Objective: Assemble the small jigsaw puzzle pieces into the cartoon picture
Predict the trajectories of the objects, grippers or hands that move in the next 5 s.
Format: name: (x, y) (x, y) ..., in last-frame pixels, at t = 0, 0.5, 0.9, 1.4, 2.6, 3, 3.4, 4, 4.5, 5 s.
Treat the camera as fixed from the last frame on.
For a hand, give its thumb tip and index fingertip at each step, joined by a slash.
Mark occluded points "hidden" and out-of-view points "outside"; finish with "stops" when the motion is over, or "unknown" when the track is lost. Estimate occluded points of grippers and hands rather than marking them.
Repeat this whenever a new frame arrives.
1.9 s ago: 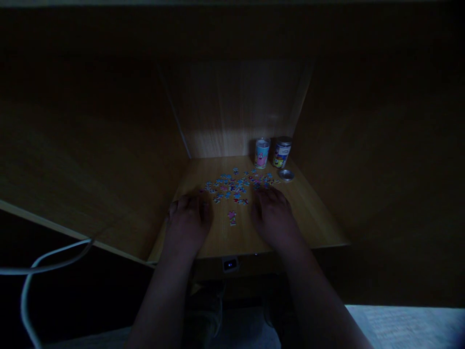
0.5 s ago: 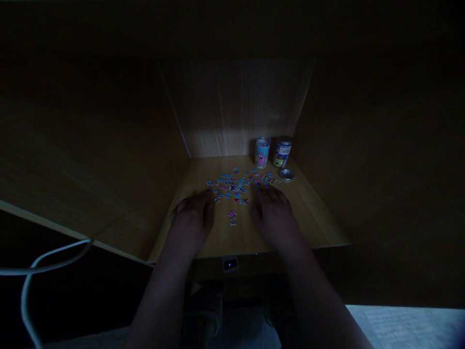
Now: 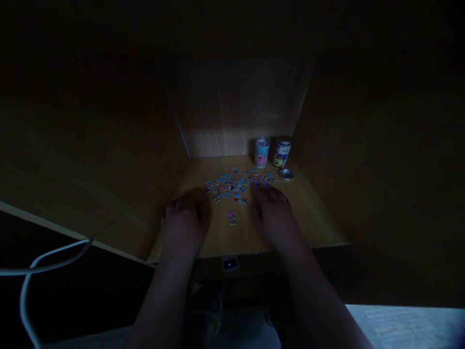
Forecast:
pink joined puzzle section: (232, 217) (232, 217) (232, 217) (232, 217) (240, 209) (241, 208) (239, 211) (236, 214) (234, 217) (233, 219)
small multicolored puzzle piece: (217, 200) (219, 201) (220, 203) (222, 205) (222, 205) (222, 205) (225, 209) (230, 215) stops
left hand: (203, 205)/(198, 206) (216, 208)/(212, 191) (215, 207)/(215, 193) (208, 207)/(214, 201) (211, 212)/(221, 202) (214, 212)/(221, 205) (229, 221)/(237, 220) (225, 217)/(231, 217) stops
right hand: (255, 205)/(255, 191) (255, 205)/(255, 191) (254, 205)/(254, 191) (250, 207)/(246, 196) (247, 214)/(237, 213) (251, 209)/(241, 204) (248, 211)/(238, 210) (246, 214)/(235, 214) (245, 216)/(234, 217) (244, 217)/(233, 219)

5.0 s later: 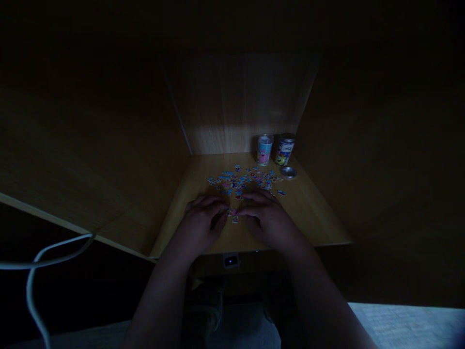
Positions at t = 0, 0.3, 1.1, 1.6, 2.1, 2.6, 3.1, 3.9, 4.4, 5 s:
left hand: (225, 214)/(230, 212) (225, 214)/(230, 211) (229, 217)/(232, 216) (232, 219)/(233, 217) (232, 220)/(233, 218) (232, 219)/(232, 218) (219, 207)/(219, 206) (210, 202)/(203, 207) (207, 215)/(208, 219) (205, 252)/(213, 260)
right hand: (247, 214)/(235, 216) (246, 216)/(234, 217) (247, 213)/(234, 214) (247, 213)/(234, 214) (246, 214)/(234, 216) (246, 213)/(235, 215) (252, 207)/(240, 208) stops

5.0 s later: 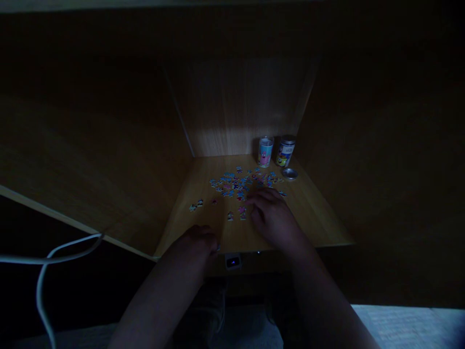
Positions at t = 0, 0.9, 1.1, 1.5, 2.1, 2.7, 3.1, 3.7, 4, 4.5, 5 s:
pink and white puzzle piece: (214, 202) (239, 206) (243, 206) (243, 203) (242, 202) (246, 199) (252, 195) (249, 198) (241, 209) (245, 203) (249, 203)
pink and dark puzzle piece: hidden hidden hidden hidden (220, 202) (229, 204) (242, 205) (240, 202) (239, 203) (241, 205) (245, 207)
left hand: (207, 253)/(215, 261) (234, 217)/(243, 214) (239, 216)/(245, 212) (217, 199)/(221, 196) (216, 204)/(216, 204) (233, 203)/(225, 207) (246, 207)/(239, 206) (242, 203)/(239, 199) (240, 205)/(237, 200) (244, 207)/(240, 204) (249, 210)/(245, 206)
right hand: (255, 209)/(245, 209) (240, 215)/(240, 212) (243, 213)/(242, 212) (247, 207)/(246, 212) (247, 206)/(246, 212) (249, 205)/(246, 207) (253, 196)/(251, 204) (247, 204)/(251, 208) (238, 217)/(243, 218) (246, 203)/(250, 205) (248, 204)/(253, 202)

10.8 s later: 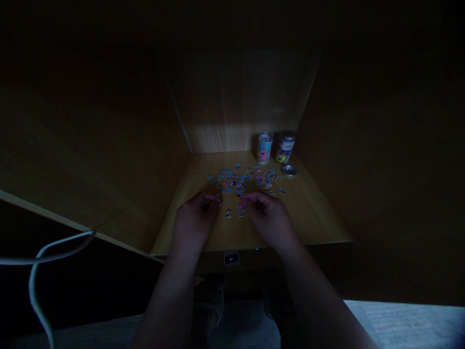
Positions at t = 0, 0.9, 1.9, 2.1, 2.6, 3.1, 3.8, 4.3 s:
small multicolored puzzle piece: (228, 213) (228, 213) (228, 213) (228, 213) (228, 213) (228, 213) (228, 213) (221, 224)
left hand: (217, 202)/(218, 201) (214, 208)/(219, 207) (216, 208)/(219, 204) (215, 207)/(218, 203) (203, 206)/(213, 203) (204, 214)/(222, 212) (209, 211)/(223, 212) (214, 222)/(224, 226)
right hand: (244, 203)/(240, 201) (248, 200)/(242, 200) (245, 203)/(240, 202) (245, 202)/(240, 203) (245, 203)/(240, 203) (255, 203)/(246, 202) (247, 210)/(239, 215) (247, 210)/(240, 214)

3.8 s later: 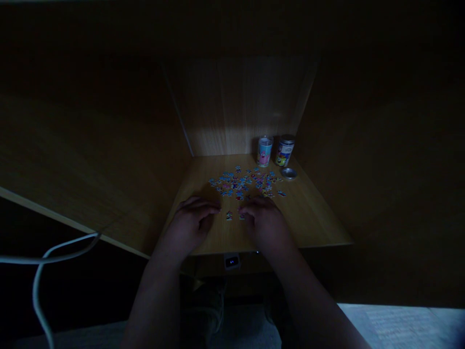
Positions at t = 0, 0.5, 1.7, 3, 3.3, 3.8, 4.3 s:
small multicolored puzzle piece: (229, 216) (221, 226) hidden hidden hidden hidden hidden
pink and dark puzzle piece: (217, 207) (217, 207) (228, 210) hidden hidden (229, 208) (229, 208)
left hand: (209, 213)/(223, 214) (215, 224)/(224, 228) (224, 217)/(232, 218) (230, 206)/(223, 189) (231, 207)/(228, 185) (227, 203)/(227, 196) (217, 203)/(216, 205)
right hand: (247, 213)/(239, 218) (248, 213)/(240, 216) (249, 211)/(243, 214) (241, 210)/(240, 191) stops

